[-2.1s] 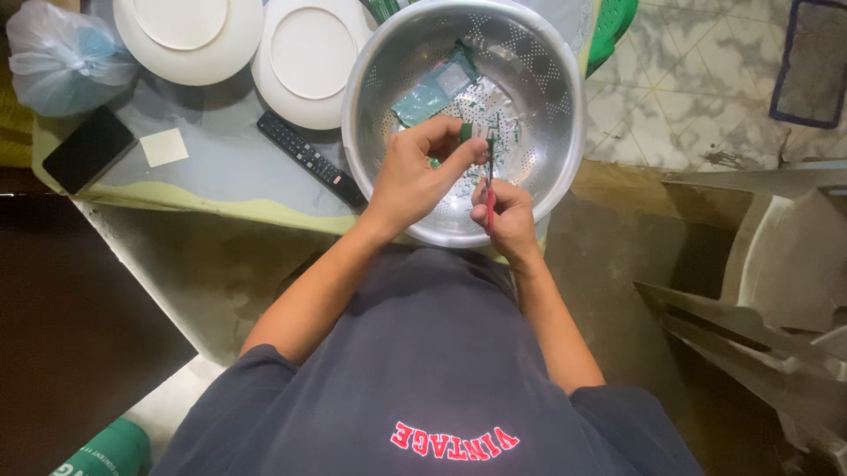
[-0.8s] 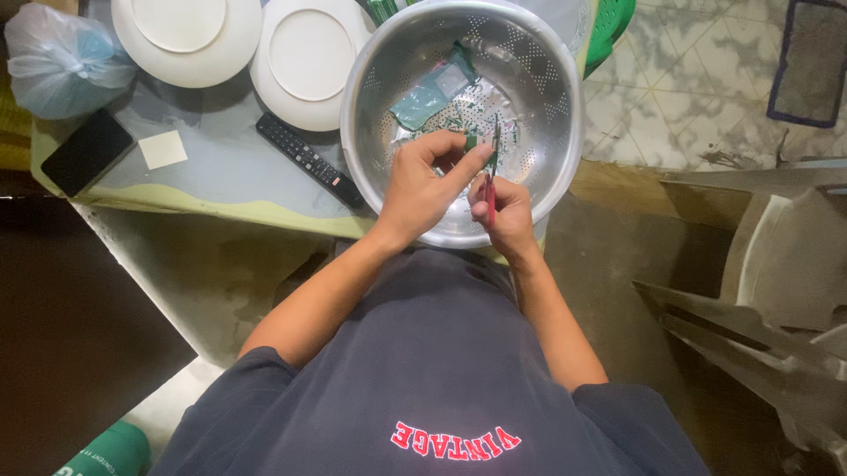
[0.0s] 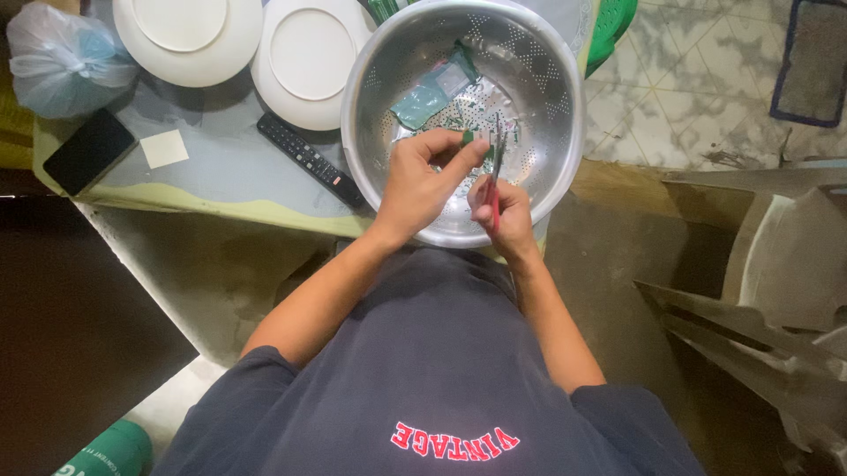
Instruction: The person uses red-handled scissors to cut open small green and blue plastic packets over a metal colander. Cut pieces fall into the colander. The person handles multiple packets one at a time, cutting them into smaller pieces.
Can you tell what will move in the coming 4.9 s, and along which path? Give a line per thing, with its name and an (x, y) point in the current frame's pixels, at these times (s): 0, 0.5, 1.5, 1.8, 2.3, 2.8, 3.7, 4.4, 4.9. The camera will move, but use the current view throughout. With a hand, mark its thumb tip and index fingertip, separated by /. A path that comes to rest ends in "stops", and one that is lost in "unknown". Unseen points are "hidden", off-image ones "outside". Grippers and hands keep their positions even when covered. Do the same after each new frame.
left hand: (480, 146)/(480, 152) (479, 140)/(475, 145) (482, 143)/(477, 155) (487, 151)/(479, 169) (489, 153)/(480, 167) (485, 150)/(480, 165) (472, 137)/(471, 149) (476, 137)/(473, 149) (481, 140)/(475, 156)
right hand: (480, 213)/(478, 211) (470, 221)/(477, 214) (470, 218)/(485, 218) (481, 217)/(484, 210) (482, 216)/(488, 213) (475, 205)/(479, 210) (458, 207)/(483, 206) (475, 214)/(487, 214) (480, 216)/(487, 216)

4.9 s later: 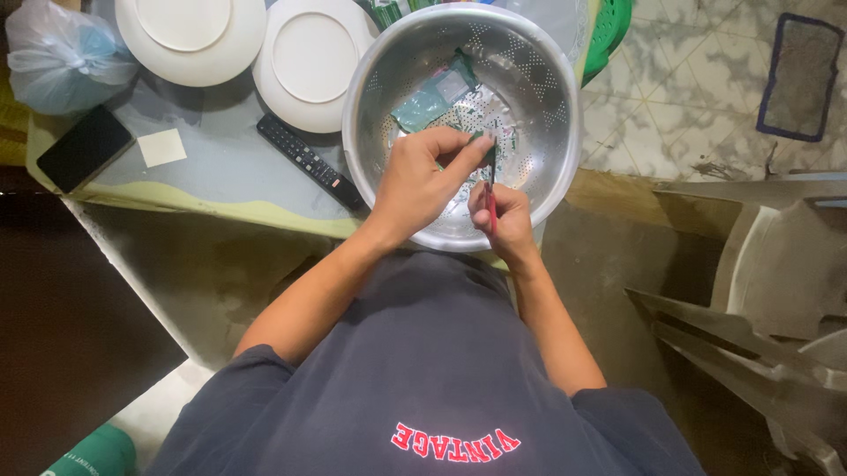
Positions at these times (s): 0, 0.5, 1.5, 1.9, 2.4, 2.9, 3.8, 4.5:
left hand: (484, 143)/(477, 158) (488, 153)/(473, 172) (475, 139)/(478, 135) (479, 144)/(487, 126) (480, 145)/(482, 142) (480, 139)/(478, 146) (482, 142)/(478, 150) (488, 155)/(484, 159)
right hand: (480, 218)/(486, 219) (488, 220)/(487, 217) (474, 218)/(474, 210) (472, 211)/(475, 204) (472, 208)/(480, 207) stops

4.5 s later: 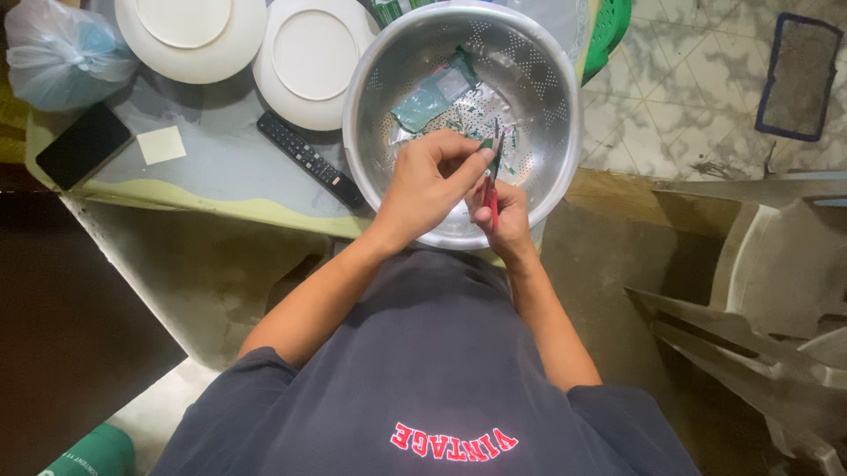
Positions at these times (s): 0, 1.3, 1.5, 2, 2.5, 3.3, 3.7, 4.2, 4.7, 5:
left hand: (486, 156)/(483, 159) (480, 143)/(489, 123) (481, 145)/(490, 125) (481, 147)/(488, 147) (484, 150)/(490, 150) (488, 160)/(495, 161) (484, 156)/(487, 141) (475, 146)/(479, 138) (482, 150)/(481, 137) (481, 148)/(482, 147)
right hand: (485, 214)/(481, 213) (465, 215)/(473, 206) (467, 211)/(477, 208) (474, 217)/(480, 215) (469, 214)/(479, 216) (485, 216)/(476, 210) (478, 198)/(481, 207) (469, 216)/(476, 210) stops

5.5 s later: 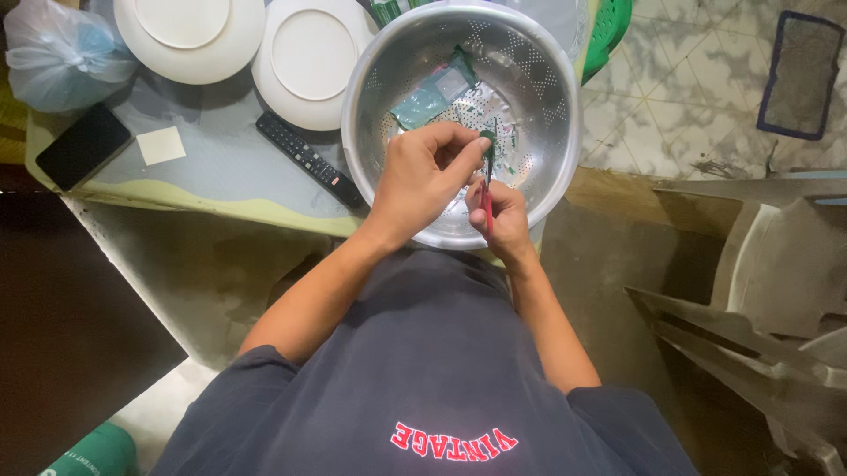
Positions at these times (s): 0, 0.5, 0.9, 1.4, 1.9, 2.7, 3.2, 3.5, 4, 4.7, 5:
left hand: (483, 144)/(481, 148) (484, 146)/(482, 148) (486, 154)/(484, 155) (487, 156)/(486, 156) (489, 159)/(485, 157) (477, 137)/(478, 128) (479, 142)/(481, 129) (481, 140)/(480, 132) (484, 146)/(488, 137) stops

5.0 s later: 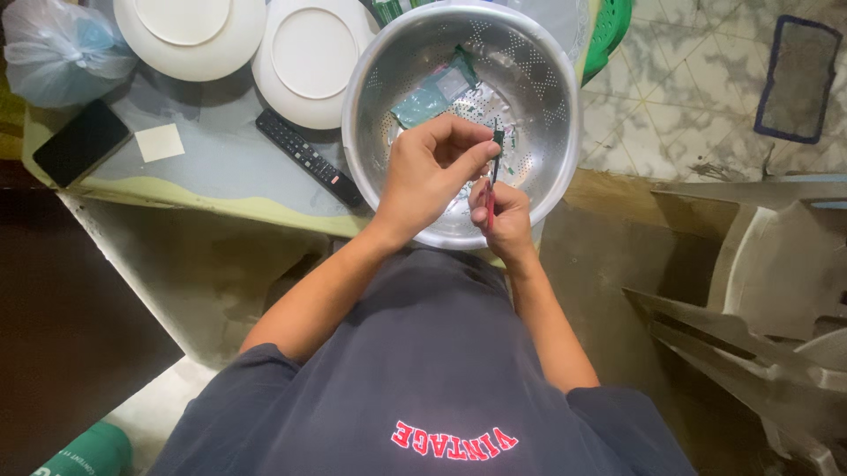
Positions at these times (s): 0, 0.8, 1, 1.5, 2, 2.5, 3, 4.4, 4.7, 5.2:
red-handled scissors: (491, 186) (495, 186) (495, 186) (494, 181) (498, 181) (493, 194) (498, 186) (539, 199) (538, 192) (552, 168)
small green plastic packet: (498, 138) (503, 149) (501, 147) (497, 151) (480, 140) hidden hidden hidden hidden hidden
green plastic packet with white print: hidden hidden hidden hidden hidden hidden hidden (448, 122) (462, 138) (491, 172)
left hand: (489, 150)/(489, 141) (494, 162)/(494, 150) (494, 159)/(494, 148) (489, 160)/(491, 150) (471, 143)/(479, 135) (481, 155)/(478, 126) (482, 153)/(483, 133) (435, 127)/(432, 126) (449, 138)/(446, 134) (464, 190)/(470, 183)
right hand: (475, 213)/(485, 217) (485, 216)/(484, 214) (485, 214)/(483, 212) (479, 203)/(474, 204) (481, 197)/(481, 206) (480, 220)/(484, 216) (483, 211)/(488, 218) (537, 210)/(520, 236) (529, 202)/(515, 229) (513, 166)/(512, 169)

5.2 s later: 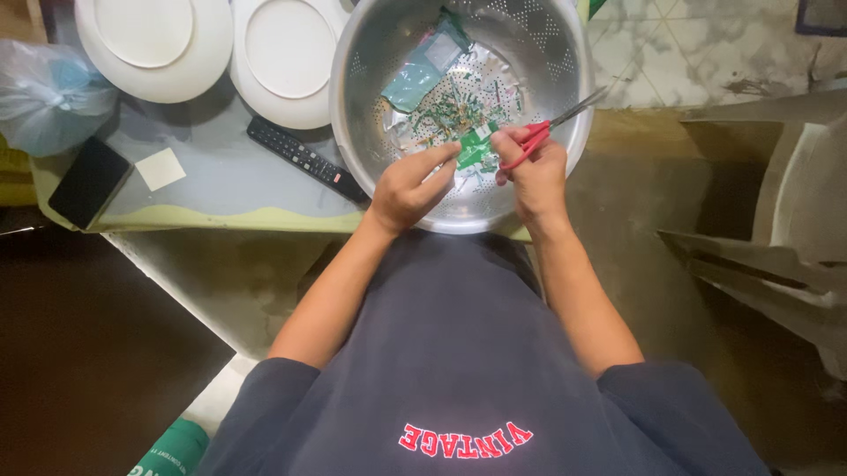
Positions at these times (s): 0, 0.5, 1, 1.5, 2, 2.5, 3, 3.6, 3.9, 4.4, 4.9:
red-handled scissors: (540, 131) (523, 139) (503, 121) (479, 167) (481, 160) (480, 162) (483, 159) (479, 157) (479, 160) (484, 158) (484, 155)
green plastic packet with white print: (475, 147) (466, 156) (462, 141) (440, 106) (447, 114) (445, 112) (444, 110) (440, 116) (433, 114) (445, 123) (440, 122)
left hand: (449, 172)/(453, 163) (440, 159)/(434, 138) (460, 147)/(458, 128) (437, 115)/(438, 111) (439, 121)/(436, 120) (441, 117)/(436, 118) (440, 117)/(433, 118) (444, 123)/(433, 105) (445, 122)/(442, 114) (453, 130)/(452, 127) (451, 126)/(452, 126)
right hand: (498, 136)/(499, 138) (483, 149)/(494, 150) (476, 140)/(491, 136) (458, 189)/(468, 188) (465, 186)/(472, 187) (464, 190)/(473, 186) (468, 184)/(471, 187) (462, 187)/(472, 191) (459, 188)/(471, 191) (471, 189)/(478, 190) (473, 186)/(474, 190)

